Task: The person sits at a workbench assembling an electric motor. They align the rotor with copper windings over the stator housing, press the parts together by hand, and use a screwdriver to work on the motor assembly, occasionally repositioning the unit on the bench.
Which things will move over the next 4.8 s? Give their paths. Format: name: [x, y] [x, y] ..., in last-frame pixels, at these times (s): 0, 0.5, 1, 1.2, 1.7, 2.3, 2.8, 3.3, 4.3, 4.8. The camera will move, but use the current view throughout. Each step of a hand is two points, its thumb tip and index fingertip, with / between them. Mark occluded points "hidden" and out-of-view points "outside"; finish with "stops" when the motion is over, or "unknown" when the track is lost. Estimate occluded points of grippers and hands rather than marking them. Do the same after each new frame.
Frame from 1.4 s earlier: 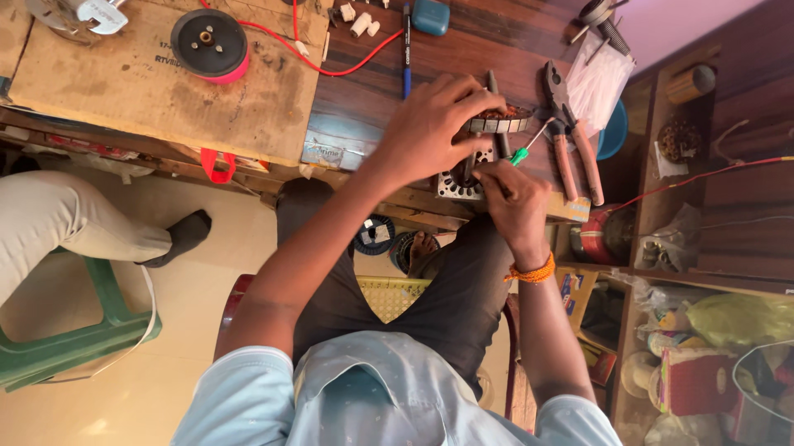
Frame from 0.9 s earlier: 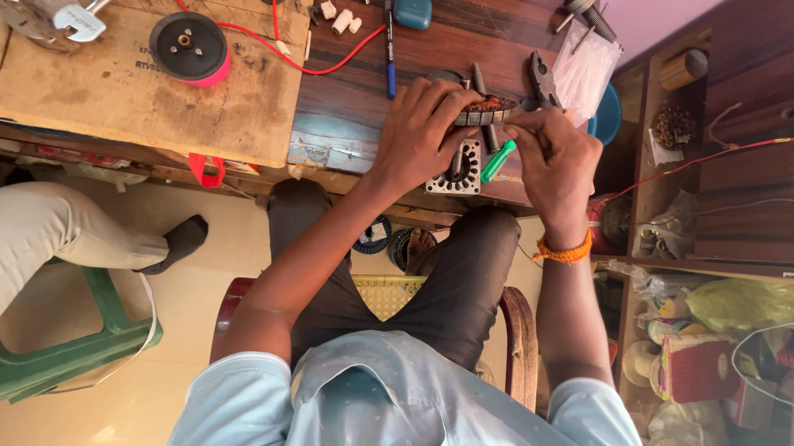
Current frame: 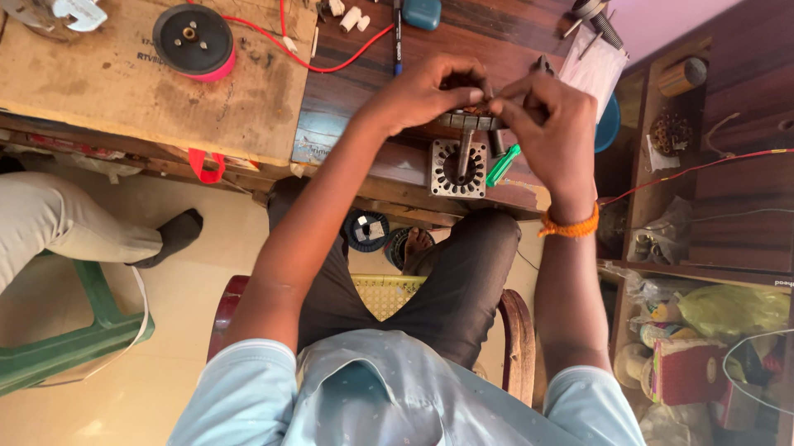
left hand: [483, 99]/[487, 93] [473, 108]/[475, 98] [471, 108]/[476, 98] [471, 108]/[477, 96] [475, 116]/[480, 97] [482, 138]/[488, 104] [481, 138]/[477, 106] [480, 136]/[475, 107] [470, 101]/[478, 98] [483, 108]/[482, 92]
right hand: [499, 101]/[507, 96] [481, 139]/[485, 134] [478, 139]/[483, 134] [476, 139]/[480, 132] [466, 155]/[466, 151] [523, 145]/[525, 143] [512, 116]/[519, 112] [518, 111]/[523, 107] [488, 115]/[502, 111] [462, 160]/[468, 159]

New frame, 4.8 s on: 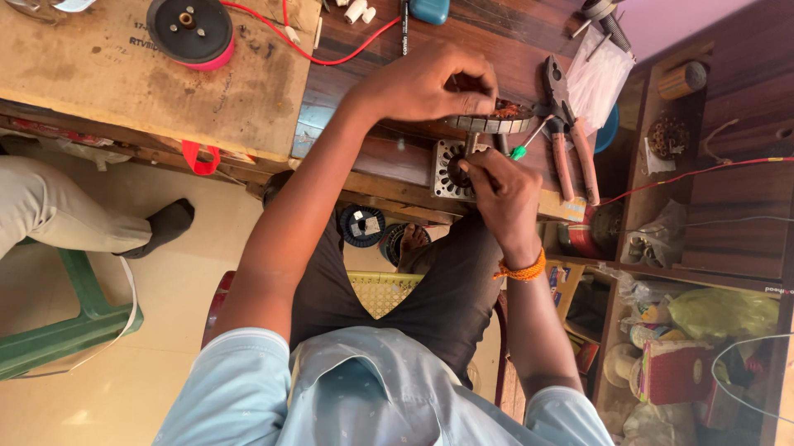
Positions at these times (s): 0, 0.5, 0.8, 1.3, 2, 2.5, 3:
left hand: [492, 111]/[491, 94] [483, 138]/[492, 103] [481, 140]/[491, 107] [485, 144]/[486, 105] [481, 104]/[489, 101] [482, 106]/[488, 100] [492, 147]/[492, 104]
right hand: [467, 162]/[473, 162] [516, 166]/[522, 159] [525, 134]/[530, 127] [518, 72]/[519, 68] [497, 131]/[505, 126] [488, 142]/[492, 137] [494, 165]/[491, 160]

